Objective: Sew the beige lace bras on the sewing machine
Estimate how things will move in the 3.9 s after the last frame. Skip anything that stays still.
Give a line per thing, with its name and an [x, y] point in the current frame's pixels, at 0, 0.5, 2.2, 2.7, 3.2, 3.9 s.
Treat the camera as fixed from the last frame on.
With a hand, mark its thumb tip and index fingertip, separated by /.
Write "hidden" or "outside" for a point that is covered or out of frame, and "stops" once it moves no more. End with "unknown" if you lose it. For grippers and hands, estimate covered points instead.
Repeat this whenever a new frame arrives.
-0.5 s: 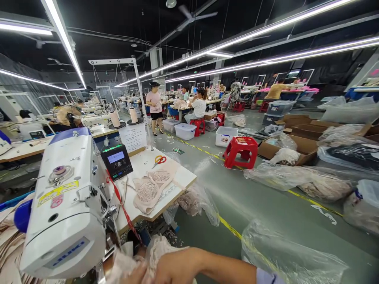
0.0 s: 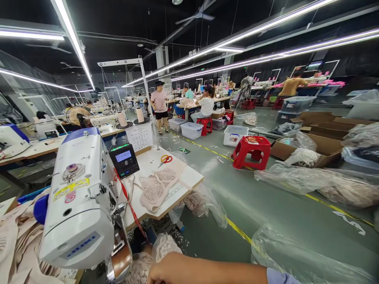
beige lace bra: [142, 270] outside [125, 281] [135, 274] outside [128, 282]
right hand: outside outside [142, 241]/[134, 249] [154, 239]/[154, 239] outside [121, 256]/[137, 252]

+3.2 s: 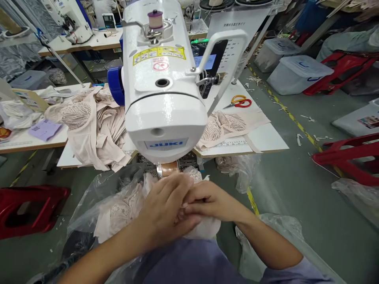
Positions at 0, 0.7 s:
beige lace bra: [187, 211] [173, 183]
left hand: [192, 215]/[192, 190] [156, 163]/[154, 166]
right hand: [188, 207]/[187, 213] [170, 164]/[184, 169]

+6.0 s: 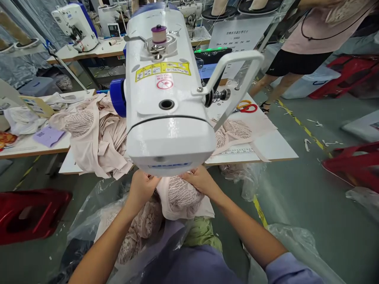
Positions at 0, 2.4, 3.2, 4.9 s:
beige lace bra: [179, 196] [184, 216] [177, 194] hidden
left hand: [160, 174]/[153, 184] [172, 200]/[163, 208] [161, 169]/[158, 173] unknown
right hand: [178, 174]/[177, 171] [184, 205]/[189, 204] [176, 175]/[177, 171] unknown

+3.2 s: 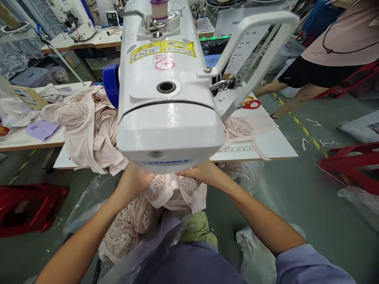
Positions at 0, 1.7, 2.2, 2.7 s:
beige lace bra: [175, 191] hidden hidden [180, 212]

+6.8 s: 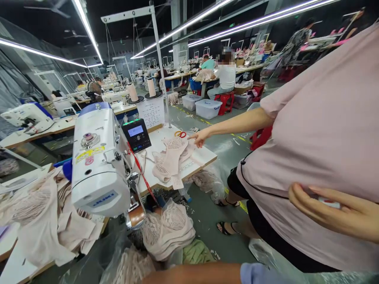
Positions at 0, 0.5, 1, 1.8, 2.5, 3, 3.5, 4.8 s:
beige lace bra: [134, 268] outside [179, 266] [159, 239] [154, 240] [159, 237] [176, 267] [156, 235]

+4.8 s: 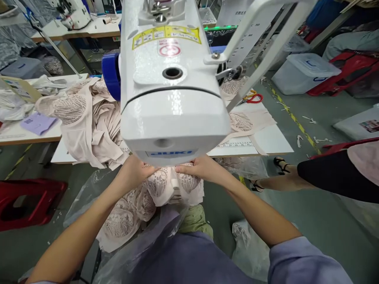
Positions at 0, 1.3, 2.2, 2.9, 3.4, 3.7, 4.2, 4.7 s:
beige lace bra: [174, 185] [171, 182] [183, 222] [172, 185] [176, 186] [176, 187] [179, 191] [182, 190]
left hand: [160, 165]/[153, 169] [157, 158]/[149, 160] [185, 211]/[171, 209] [154, 163]/[153, 169] [147, 170]/[143, 163] [175, 204]/[160, 177] [152, 191]/[158, 176] [156, 200]/[158, 189]
right hand: [174, 169]/[182, 171] [191, 172]/[177, 169] [179, 208]/[172, 210] [170, 166]/[189, 170] [178, 166]/[190, 173] [186, 170]/[195, 179] [200, 177]/[204, 185] [219, 185]/[222, 185]

